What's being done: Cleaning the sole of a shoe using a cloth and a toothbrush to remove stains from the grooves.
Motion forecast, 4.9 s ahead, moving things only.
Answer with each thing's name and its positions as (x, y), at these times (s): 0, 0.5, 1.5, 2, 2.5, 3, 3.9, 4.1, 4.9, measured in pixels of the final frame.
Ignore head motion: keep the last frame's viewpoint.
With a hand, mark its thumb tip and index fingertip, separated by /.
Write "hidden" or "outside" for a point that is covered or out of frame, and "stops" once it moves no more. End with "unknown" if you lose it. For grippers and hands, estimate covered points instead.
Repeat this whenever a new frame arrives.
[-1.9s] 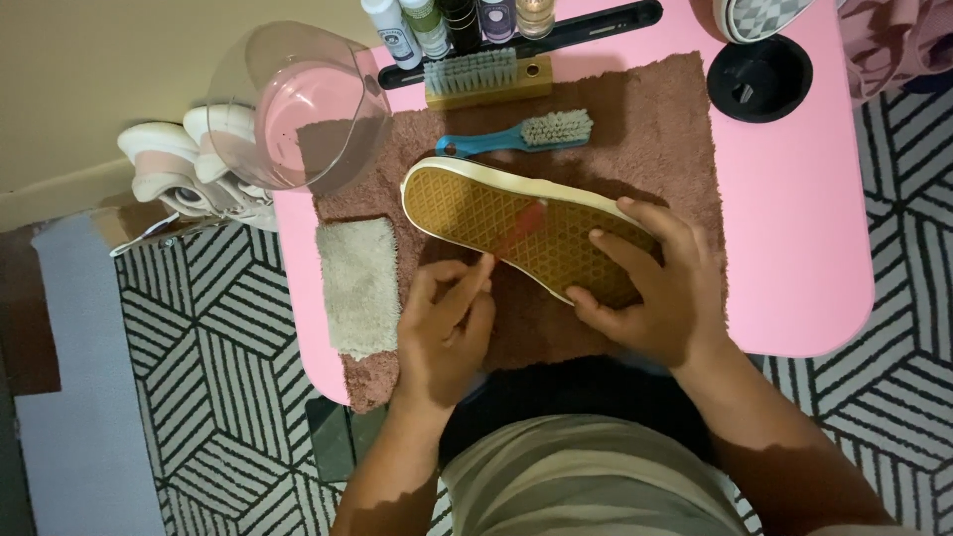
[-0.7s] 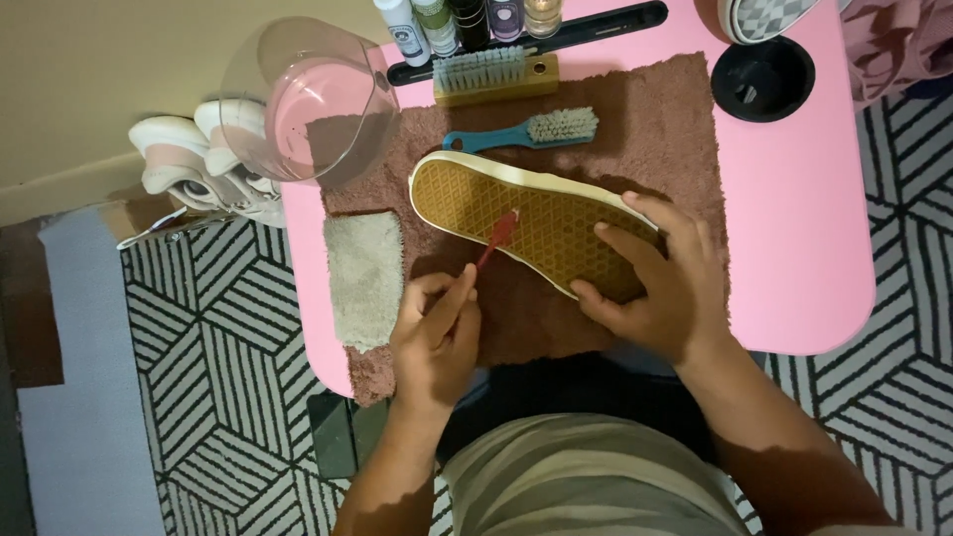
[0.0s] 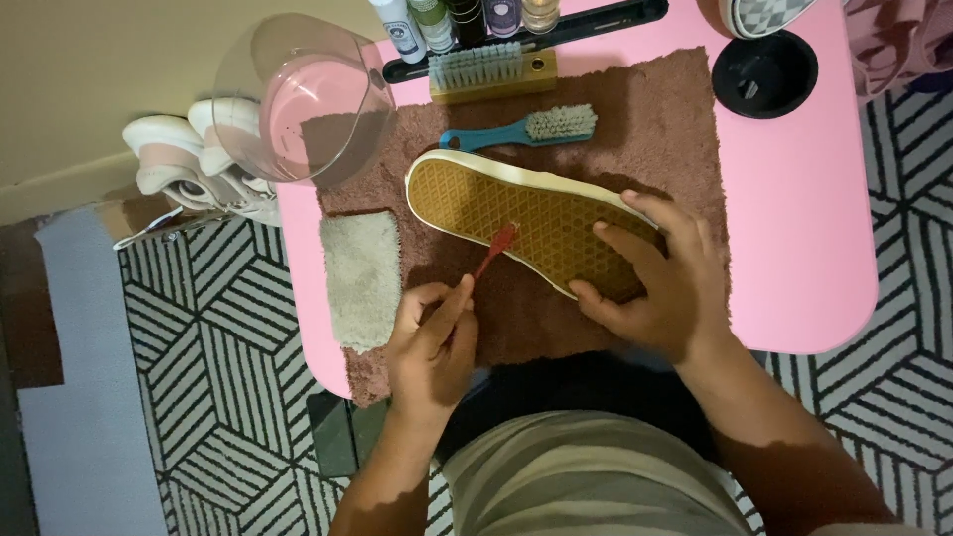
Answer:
red toothbrush: (474, 277) (479, 288) (491, 300) (491, 292) (495, 287) (500, 289) (503, 287) (502, 284) (512, 274)
left hand: (463, 303)/(469, 280) (469, 315)/(475, 294) (478, 324)/(485, 301) (484, 319)/(486, 295) (479, 312)/(491, 292) (483, 312)/(493, 292) (486, 310)/(498, 290) (484, 307)/(494, 286) (491, 299)/(507, 277)

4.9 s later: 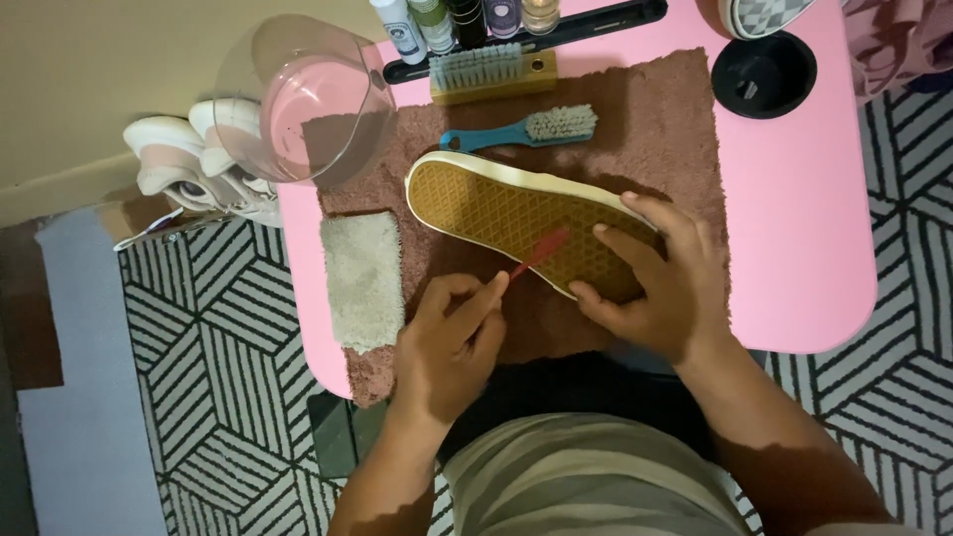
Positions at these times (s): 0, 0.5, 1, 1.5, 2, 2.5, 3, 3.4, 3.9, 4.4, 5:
red toothbrush: (512, 275) (515, 283) (486, 277) (487, 288) (473, 281) (475, 283) (471, 276) (476, 273) (480, 260) stops
left hand: (492, 300)/(508, 278) (492, 306)/(510, 285) (467, 307)/(478, 282) (470, 311)/(482, 289) (461, 308)/(469, 286) (461, 310)/(470, 288) (456, 301)/(465, 278) (461, 303)/(470, 281) (468, 291)/(477, 266) (460, 296)/(471, 272) (460, 297)/(470, 271)

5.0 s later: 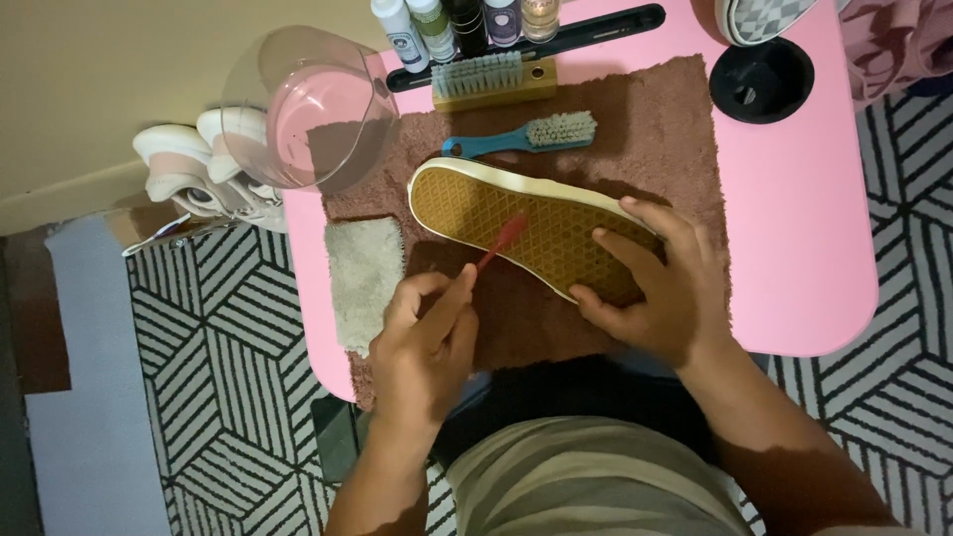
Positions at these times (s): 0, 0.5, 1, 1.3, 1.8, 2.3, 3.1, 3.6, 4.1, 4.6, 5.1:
red toothbrush: (479, 265) (480, 257) (482, 256) (480, 258) (477, 272) (472, 276) (472, 284) (465, 287) (455, 288) (455, 279) (457, 265)
left hand: (462, 301)/(472, 275) (468, 288)/(477, 263) (467, 291)/(478, 264) (466, 293)/(474, 267) (460, 304)/(470, 281) (456, 308)/(463, 283) (451, 317)/(464, 291) (446, 316)/(459, 292) (445, 320)/(448, 286) (443, 309)/(449, 279) (445, 298)/(452, 265)

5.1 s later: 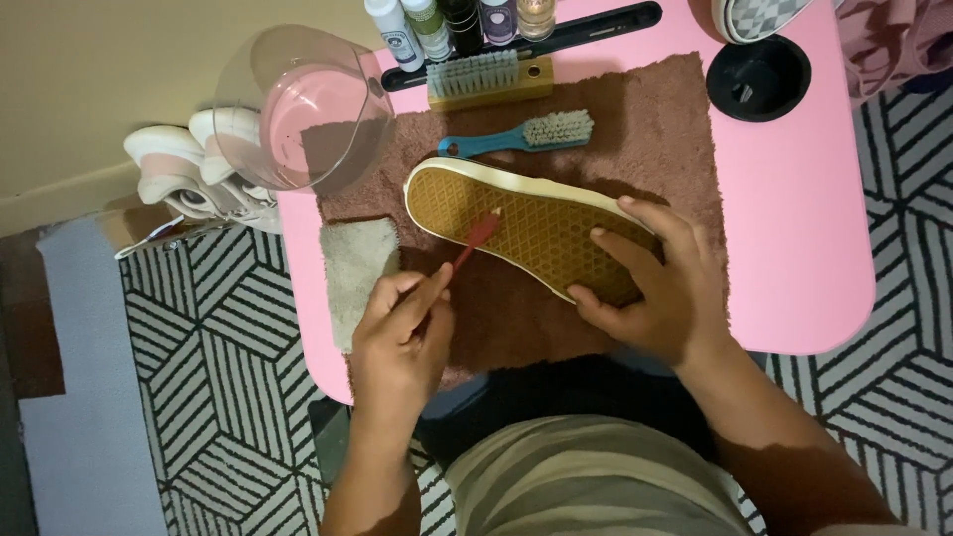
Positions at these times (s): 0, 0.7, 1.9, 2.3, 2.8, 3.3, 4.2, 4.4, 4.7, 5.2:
red toothbrush: (454, 266) (448, 267) (322, 296) stops
small grey cloth: (357, 277) (357, 277) (357, 277) (357, 277) (357, 277) (394, 286) (424, 290) (428, 284) (521, 239) (582, 282)
left hand: (442, 300)/(448, 267) (434, 301)/(438, 271) (318, 314)/(313, 296) (353, 292)/(327, 267) (371, 255)/(341, 198) (392, 274)/(360, 218) (422, 310)/(401, 289) (434, 303)/(426, 271) (515, 277)/(488, 246) (569, 294)/(554, 259)

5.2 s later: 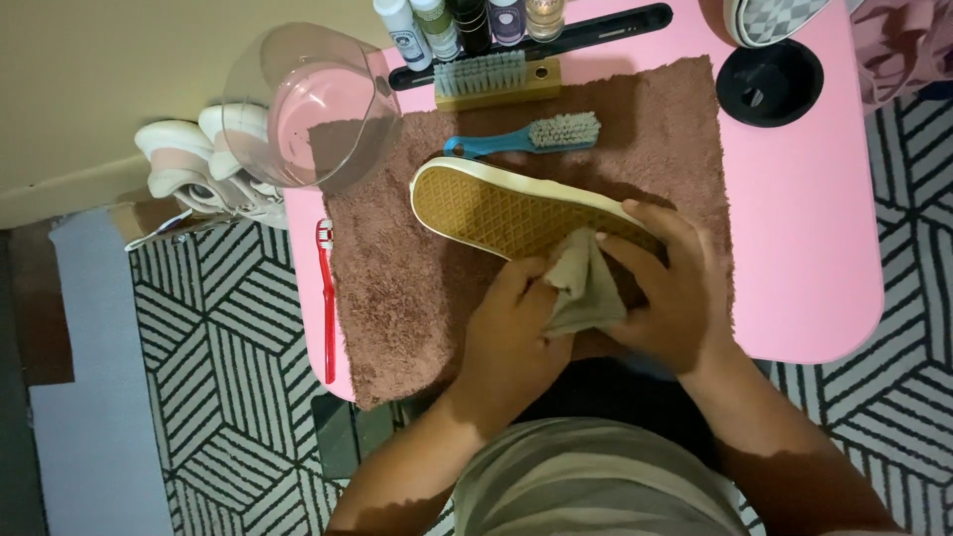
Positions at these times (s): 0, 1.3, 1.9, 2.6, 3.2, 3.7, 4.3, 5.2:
red toothbrush: (328, 299) (328, 299) (328, 299) (328, 299) (320, 299) (323, 304) (452, 265) (436, 252)
small grey cloth: (582, 286) (496, 238) (520, 293) (348, 288) stops
sneaker with brown waffle sole: (541, 228) (547, 239) (538, 234) (535, 234) (534, 233) (529, 219) (521, 222) (515, 223)
left hand: (570, 297)/(555, 262) (492, 253)/(484, 239) (530, 315)/(529, 292) (350, 280)/(290, 253) (322, 308)/(312, 294) (331, 321)/(329, 311) (450, 281)/(446, 262) (438, 271)/(434, 261)
right hand: (580, 302)/(596, 237) (567, 305)/(619, 226) (569, 308)/(615, 224) (568, 303)/(593, 231) (567, 300)/(574, 235) (550, 286)/(580, 226) (511, 262)/(546, 188) (508, 265)/(540, 195)

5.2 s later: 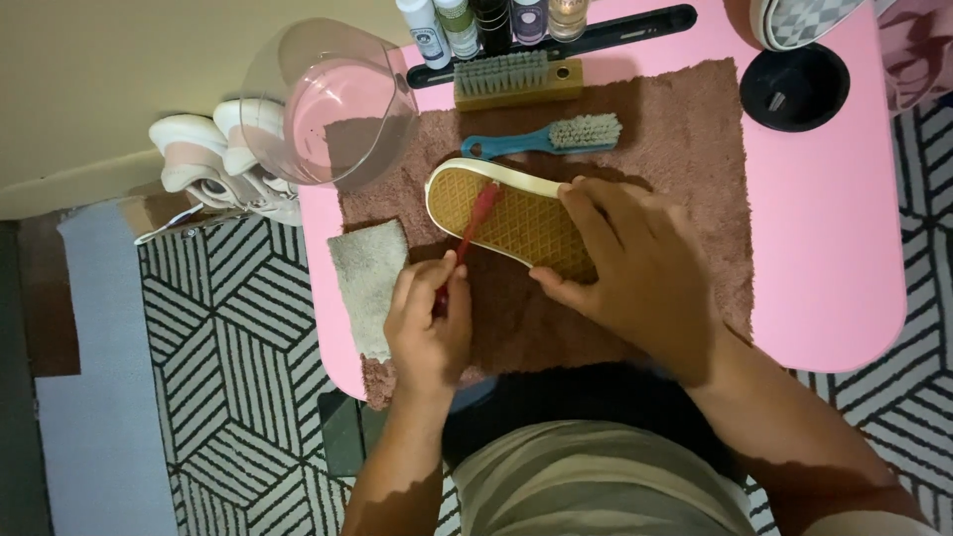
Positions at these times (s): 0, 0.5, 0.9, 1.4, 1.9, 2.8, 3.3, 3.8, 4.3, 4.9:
red toothbrush: (460, 253) (471, 260) (468, 254) (465, 253) (472, 259) (473, 262) (458, 251) (447, 246) (424, 251) (433, 246)
left hand: (459, 271)/(455, 261) (469, 277)/(464, 270) (467, 272)/(460, 267) (463, 271)/(459, 262) (470, 275)/(467, 273) (469, 278)/(467, 270) (458, 271)/(455, 257) (452, 267)/(445, 253) (427, 280)/(419, 268) (432, 267)/(425, 250)

